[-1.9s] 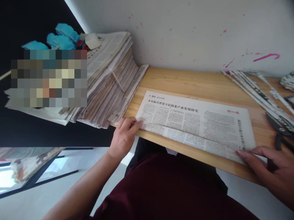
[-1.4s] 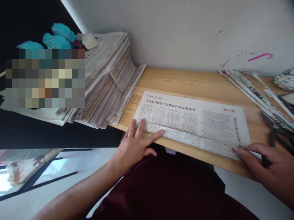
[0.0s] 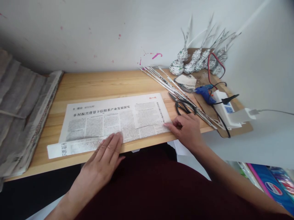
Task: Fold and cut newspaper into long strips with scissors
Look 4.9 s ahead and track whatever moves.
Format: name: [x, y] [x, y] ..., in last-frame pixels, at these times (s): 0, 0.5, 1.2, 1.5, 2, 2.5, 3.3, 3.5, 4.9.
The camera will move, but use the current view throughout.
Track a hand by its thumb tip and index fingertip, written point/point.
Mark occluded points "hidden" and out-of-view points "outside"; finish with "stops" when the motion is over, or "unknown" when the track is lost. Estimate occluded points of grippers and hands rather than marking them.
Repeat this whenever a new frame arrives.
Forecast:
folded newspaper sheet: [115, 122] [115, 122] [115, 121] [115, 121] [116, 121] [118, 120] [118, 118] [120, 117] [125, 117]
left hand: [120, 155]/[126, 140] [128, 153]/[139, 137] [124, 155]/[136, 139] [127, 154]/[135, 139] [130, 153]/[137, 137] [129, 152]/[138, 137] [136, 153]/[142, 136] [135, 153]/[142, 135] [95, 159]/[85, 139]
right hand: [166, 123]/[175, 128] [171, 122]/[175, 125] [124, 177]/[117, 146] [126, 174]/[128, 133] [146, 158]/[150, 124] [157, 147]/[171, 113] [157, 147]/[157, 123] [156, 145]/[160, 119] [146, 143]/[144, 123]

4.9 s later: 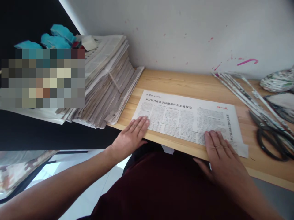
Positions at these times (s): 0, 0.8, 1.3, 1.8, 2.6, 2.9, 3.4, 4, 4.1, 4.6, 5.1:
folded newspaper sheet: [186, 119] [182, 116] [178, 118] [177, 116] [177, 117] [181, 117] [183, 117] [187, 120] [187, 119] [190, 119] [191, 117]
left hand: [147, 141]/[148, 122] [176, 151]/[188, 138] unknown
right hand: [197, 154]/[208, 134] [196, 154]/[203, 134] [192, 156]/[203, 134] [189, 157]/[201, 133] [220, 164]/[224, 143] [224, 165]/[238, 146] [223, 163]/[234, 145] [222, 164]/[235, 147] [223, 165]/[234, 149] [219, 166]/[214, 158] [210, 162]/[209, 155]

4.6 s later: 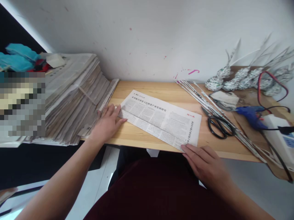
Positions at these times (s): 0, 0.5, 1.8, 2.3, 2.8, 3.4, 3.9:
left hand: [124, 119]/[120, 107] [152, 141]/[154, 128] [148, 129]/[156, 126] [151, 122]/[154, 121] [151, 120]/[155, 118] [152, 121]/[155, 120] [153, 122]/[155, 121]
right hand: [186, 154]/[181, 149] [179, 152]/[177, 147] [184, 152]/[182, 147] stops

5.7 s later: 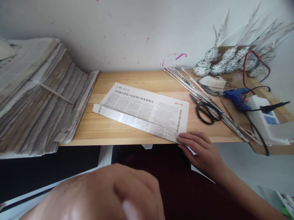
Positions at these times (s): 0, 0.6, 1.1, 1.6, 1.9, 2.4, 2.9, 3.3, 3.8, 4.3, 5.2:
folded newspaper sheet: [143, 110] [138, 109] [134, 108] [133, 107] [132, 107] [132, 108] [134, 108] [134, 109] [134, 109] [134, 109] [139, 110]
black scissors: [204, 108] [204, 108] [203, 109] [193, 143] [191, 155] [189, 156] [186, 155] [181, 151] [181, 151] [182, 150] [178, 148]
right hand: [181, 144]/[176, 141] [175, 143]/[172, 138] [201, 114]/[209, 113] [199, 153]/[196, 152] [196, 177]/[190, 169] [185, 169]/[184, 165] [182, 166]/[187, 163] [177, 162]/[182, 161] [178, 161]/[183, 161] [177, 157]/[187, 159] [171, 156]/[183, 158]

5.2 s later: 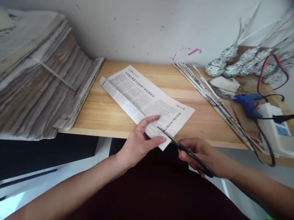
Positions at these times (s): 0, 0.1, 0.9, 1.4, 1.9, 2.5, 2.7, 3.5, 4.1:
folded newspaper sheet: [146, 104] [147, 104] [146, 104] [147, 104] [151, 106] [154, 109] [154, 109] [155, 110] [160, 111]
black scissors: [183, 149] [183, 148] [178, 144] [177, 143] [183, 146] [183, 142] [182, 142] [178, 139] [180, 144]
left hand: [167, 139]/[159, 117] [167, 139]/[159, 117] [168, 140]/[155, 113] [169, 140]/[153, 112] [155, 121]/[150, 109] [161, 128]/[154, 109] [160, 128]/[154, 109] [161, 131]/[155, 110] [154, 120]/[150, 108]
right hand: [176, 156]/[186, 159] [175, 155]/[185, 159] [171, 145]/[174, 158] [170, 145]/[176, 156] [175, 147]/[181, 158] [174, 142]/[180, 157] [171, 145]/[184, 158] [168, 143]/[178, 157] [171, 152]/[180, 155]

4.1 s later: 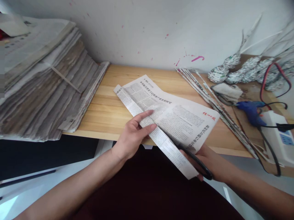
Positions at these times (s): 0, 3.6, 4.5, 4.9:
folded newspaper sheet: [164, 116] [186, 113] [187, 113] [188, 111]
black scissors: [184, 150] hidden [178, 141] hidden
left hand: [159, 126]/[154, 112] [160, 129]/[152, 108] [160, 129]/[153, 108] [160, 128]/[153, 106]

